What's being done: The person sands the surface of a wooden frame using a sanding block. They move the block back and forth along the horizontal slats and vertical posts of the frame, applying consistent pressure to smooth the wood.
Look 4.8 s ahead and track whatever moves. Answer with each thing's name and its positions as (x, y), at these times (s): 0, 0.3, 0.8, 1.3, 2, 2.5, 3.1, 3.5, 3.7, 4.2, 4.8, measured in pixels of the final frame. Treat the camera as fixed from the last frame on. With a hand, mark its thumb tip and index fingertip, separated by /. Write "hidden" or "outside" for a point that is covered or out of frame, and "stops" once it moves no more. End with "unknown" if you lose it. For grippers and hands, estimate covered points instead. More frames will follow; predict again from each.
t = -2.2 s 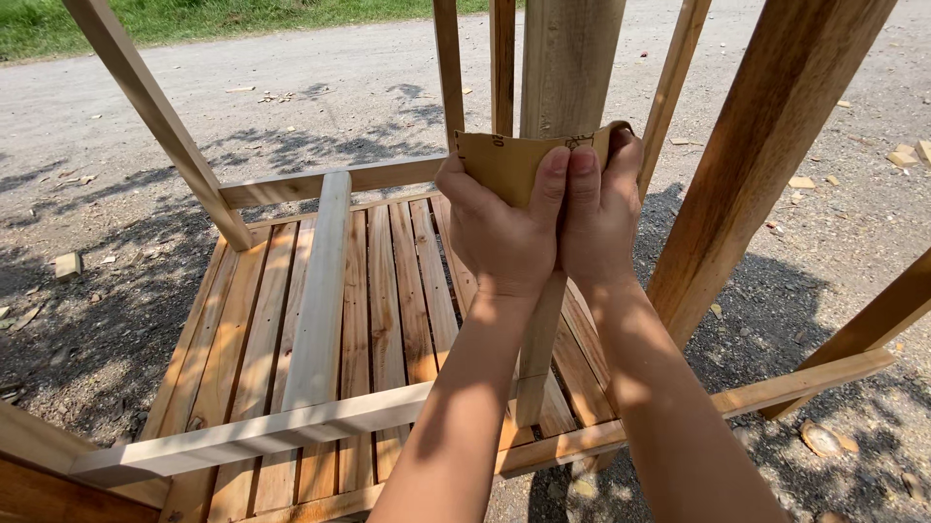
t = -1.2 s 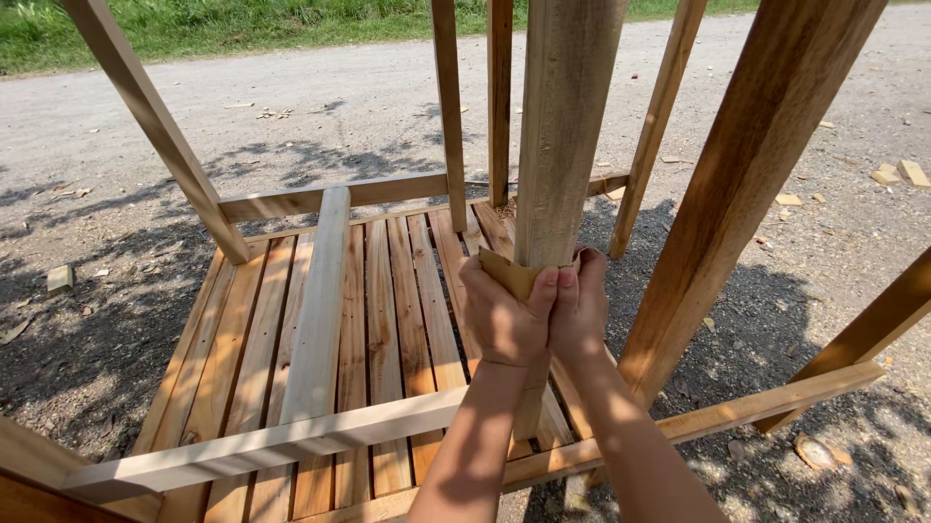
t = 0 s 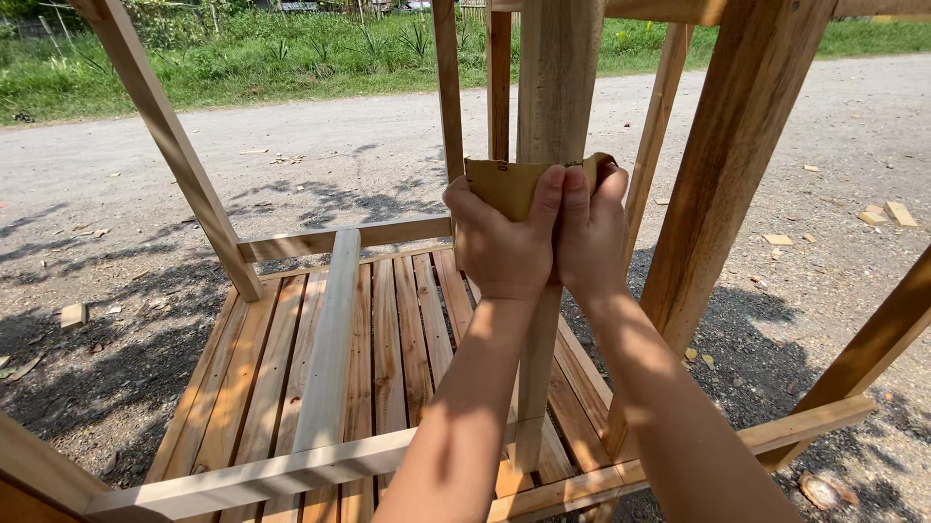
tan sandpaper sheet: (524, 189) (519, 269) (516, 248) (514, 188) (516, 147) (515, 164) (524, 90) (519, 201) (520, 56) (516, 115) (517, 65)
left hand: (559, 197)/(474, 198) (561, 252)/(476, 245) (554, 226)/(476, 228) (551, 167)/(466, 173) (562, 122)/(472, 134) (562, 134)/(477, 148) (568, 70)/(476, 89) (558, 174)/(474, 178) (561, 43)/(482, 69) (551, 92)/(475, 107) (557, 64)/(481, 89)
right hand: (576, 194)/(591, 191) (561, 248)/(580, 235) (558, 220)/(581, 200) (564, 165)/(583, 153) (574, 121)/(578, 128) (572, 128)/(587, 132) (591, 70)/(595, 89) (575, 176)/(564, 181) (597, 40)/(588, 55) (585, 94)/(588, 107) (596, 53)/(587, 80)

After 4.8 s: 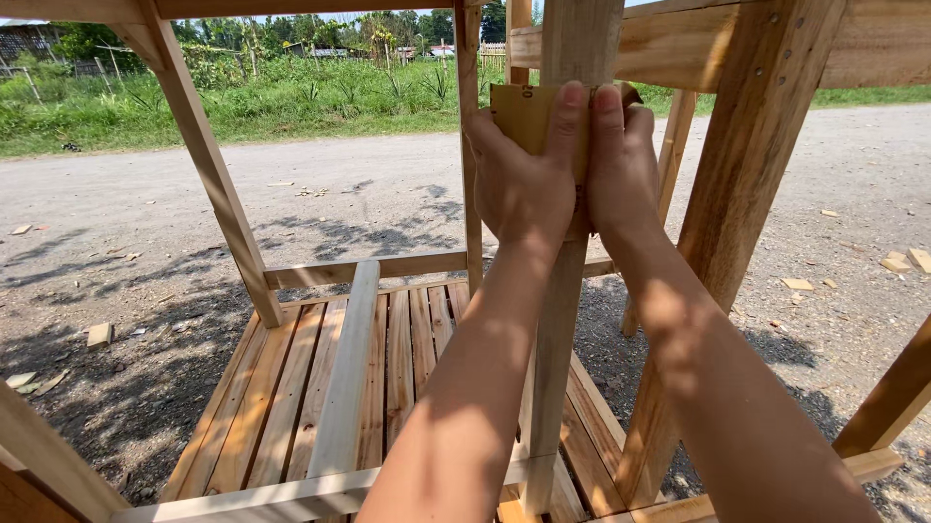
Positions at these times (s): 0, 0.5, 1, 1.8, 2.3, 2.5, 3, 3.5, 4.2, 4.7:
tan sandpaper sheet: (537, 121) (533, 155) (532, 198) (535, 181) (539, 176) (531, 357) (535, 321) (535, 312) (538, 377) (542, 123)
left hand: (574, 122)/(503, 140) (570, 140)/(500, 154) (562, 182)/(499, 187) (569, 176)/(502, 184) (572, 174)/(503, 179) (561, 343)/(500, 333) (562, 324)/(501, 313) (540, 316)/(499, 305) (574, 372)/(506, 355) (579, 117)/(502, 134)
right hand: (610, 111)/(602, 133) (604, 138)/(593, 150) (594, 180)/(596, 188) (603, 179)/(594, 181) (610, 173)/(601, 170) (572, 339)/(586, 320) (582, 331)/(593, 304) (577, 323)/(591, 297) (576, 372)/(579, 346) (602, 121)/(593, 129)

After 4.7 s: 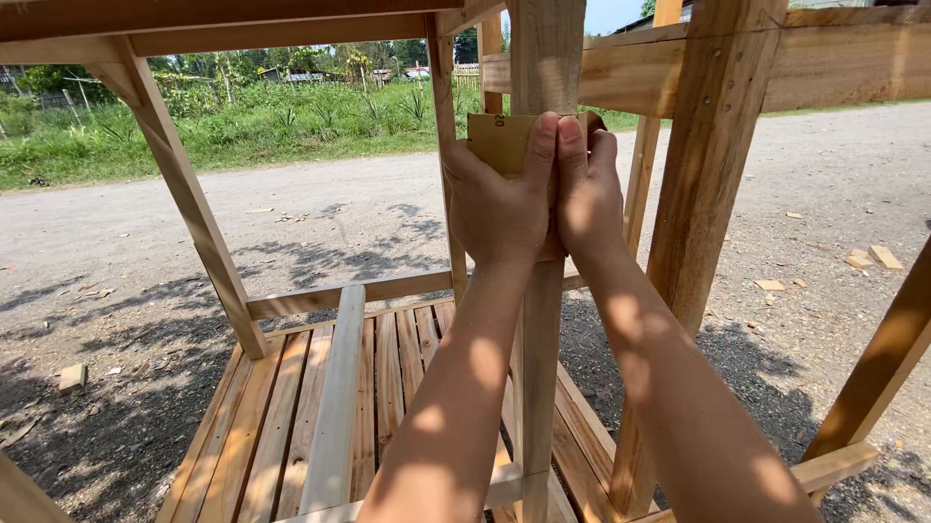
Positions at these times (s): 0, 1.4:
tan sandpaper sheet: (518, 147) (516, 57)
left hand: (552, 141)/(480, 159) (544, 26)/(478, 74)
right hand: (573, 144)/(566, 151) (584, 28)/(576, 75)

